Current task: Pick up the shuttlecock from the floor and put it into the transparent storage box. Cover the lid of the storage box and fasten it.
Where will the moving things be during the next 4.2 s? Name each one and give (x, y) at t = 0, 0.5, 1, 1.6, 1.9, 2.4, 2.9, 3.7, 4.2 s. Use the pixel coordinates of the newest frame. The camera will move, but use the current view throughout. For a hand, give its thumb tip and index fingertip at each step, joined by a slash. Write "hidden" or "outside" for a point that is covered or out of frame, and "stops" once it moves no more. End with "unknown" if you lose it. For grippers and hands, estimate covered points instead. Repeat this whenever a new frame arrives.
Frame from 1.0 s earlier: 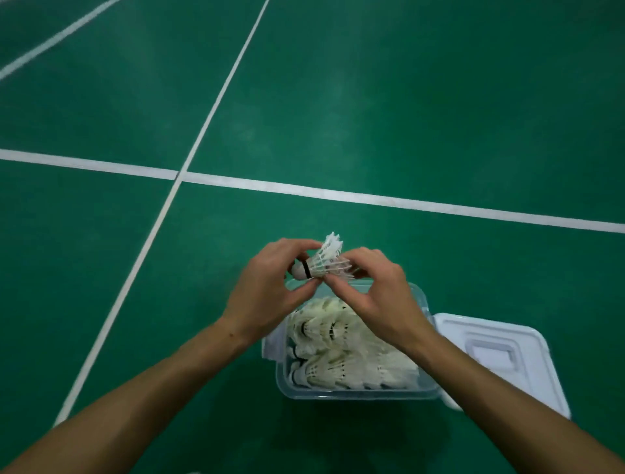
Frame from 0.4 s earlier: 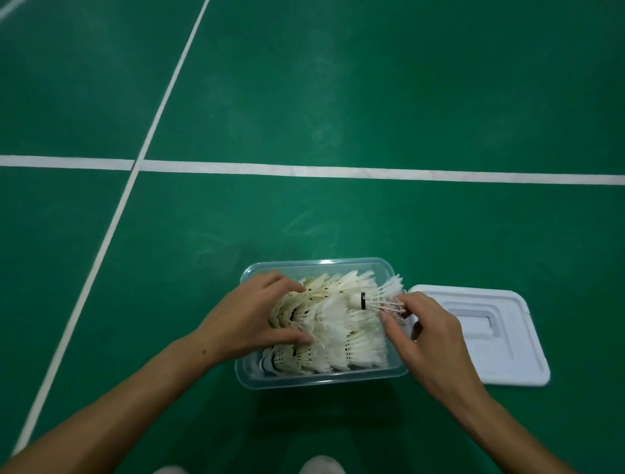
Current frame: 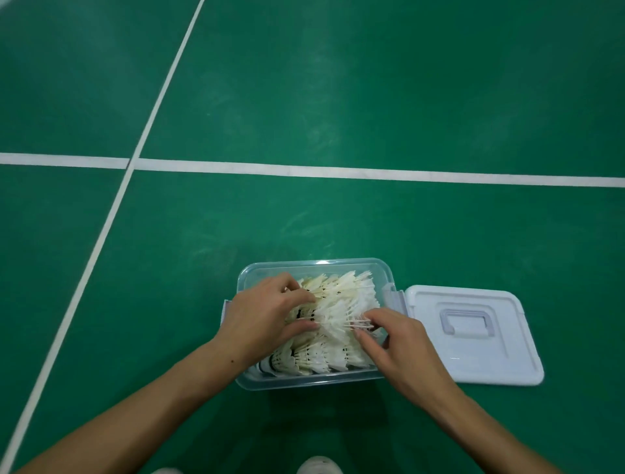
white box lid with handle: (471, 333) (471, 333) (471, 333) (471, 333) (465, 333) (507, 303) (315, 312) (317, 319) (317, 319)
left hand: (323, 326)/(318, 299) (321, 322)/(315, 303) (372, 322)/(366, 264) (476, 344)/(430, 295) (456, 345)/(419, 301) (469, 301)/(444, 249) (237, 321)/(227, 283) (248, 317)/(222, 288) (248, 321)/(235, 310)
right hand: (358, 330)/(357, 330) (349, 327)/(350, 324) (438, 347)/(439, 332) (526, 344)/(539, 328) (503, 345)/(524, 329) (569, 326)/(586, 304) (395, 301)/(407, 274) (385, 309)/(398, 292) (383, 310)/(398, 305)

